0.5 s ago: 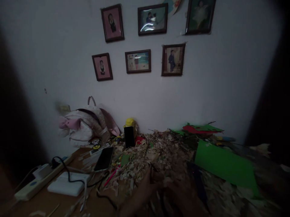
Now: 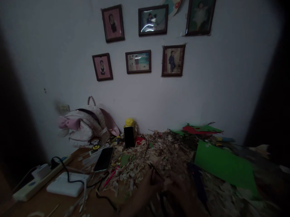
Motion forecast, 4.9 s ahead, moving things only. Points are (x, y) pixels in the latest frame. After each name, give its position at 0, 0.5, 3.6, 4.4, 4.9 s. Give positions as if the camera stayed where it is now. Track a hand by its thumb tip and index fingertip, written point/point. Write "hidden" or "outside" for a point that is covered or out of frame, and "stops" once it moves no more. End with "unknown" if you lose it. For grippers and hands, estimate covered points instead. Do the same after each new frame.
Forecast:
left hand: (165, 186)/(160, 174) (164, 187)/(160, 179) (158, 179)/(161, 181) (160, 187)/(166, 186) (160, 189)/(166, 185)

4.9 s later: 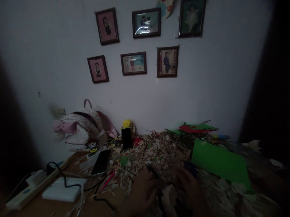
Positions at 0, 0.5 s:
thin dark twig: (131, 173) (126, 191)
left hand: (158, 189)/(164, 185) (153, 183)/(158, 178)
right hand: (176, 171)/(174, 170) (171, 178)/(173, 172)

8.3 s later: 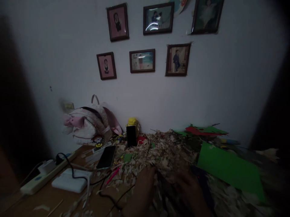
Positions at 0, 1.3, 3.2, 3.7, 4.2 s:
left hand: (150, 180)/(157, 171) (155, 181)/(161, 176) (153, 180)/(160, 172) stops

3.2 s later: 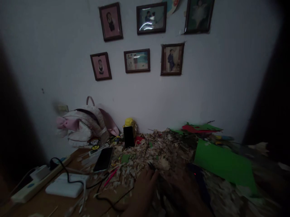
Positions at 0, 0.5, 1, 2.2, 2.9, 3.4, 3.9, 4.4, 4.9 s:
left hand: (150, 179)/(158, 171) (151, 179)/(158, 172) (150, 178)/(157, 172) (154, 183)/(160, 180) (154, 183)/(158, 181) (153, 183)/(158, 181) (153, 183)/(157, 182) (153, 184)/(158, 182) (155, 186)/(159, 184)

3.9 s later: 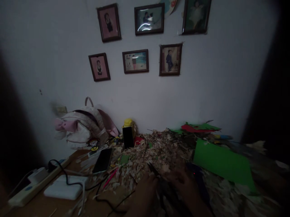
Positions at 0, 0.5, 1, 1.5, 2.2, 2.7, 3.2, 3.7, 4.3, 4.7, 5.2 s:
thin dark twig: (128, 197) (128, 198) (128, 198) (129, 199) (128, 197) (128, 196) (128, 197) (127, 196) (127, 197) (127, 196) (145, 157)
left hand: (152, 183)/(157, 182) (153, 184)/(157, 182) (155, 186)/(159, 184) (157, 188)/(161, 186) (152, 183)/(158, 183) (152, 183)/(158, 183) (153, 184)/(157, 184) (152, 184)/(158, 184) (152, 185)/(157, 184) (152, 185)/(158, 184) (147, 177)/(152, 168)
right hand: (171, 176)/(171, 174) (172, 175)/(172, 174) (173, 174)/(173, 174) (171, 174)/(172, 176) (170, 178)/(170, 180) (172, 174)/(173, 176) (172, 173)/(173, 176) (175, 177)/(166, 176) (172, 177)/(166, 175) (173, 177)/(167, 175) (180, 173)/(173, 173)

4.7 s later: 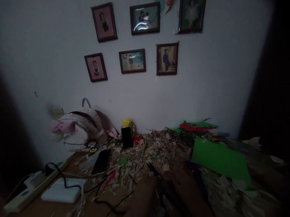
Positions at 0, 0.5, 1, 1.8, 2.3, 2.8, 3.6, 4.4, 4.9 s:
thin dark twig: (127, 197) (144, 157) (128, 166) (128, 167) (129, 170) (144, 156) (125, 190) stops
dried tan leaf: hidden (163, 162) (166, 178) (166, 178) (167, 179) (164, 163) hidden hidden hidden
left hand: (152, 185)/(157, 184) (146, 177)/(151, 167) (145, 181)/(153, 174) (149, 180)/(155, 173) (152, 181)/(156, 174) (149, 179)/(155, 169) (149, 182)/(158, 174) stops
right hand: (172, 175)/(166, 174) (179, 172)/(172, 172) (177, 172)/(171, 172) (173, 173)/(170, 174) (173, 173)/(171, 173) (180, 168)/(173, 172) (171, 172)/(171, 174) (172, 172)/(171, 174) unknown

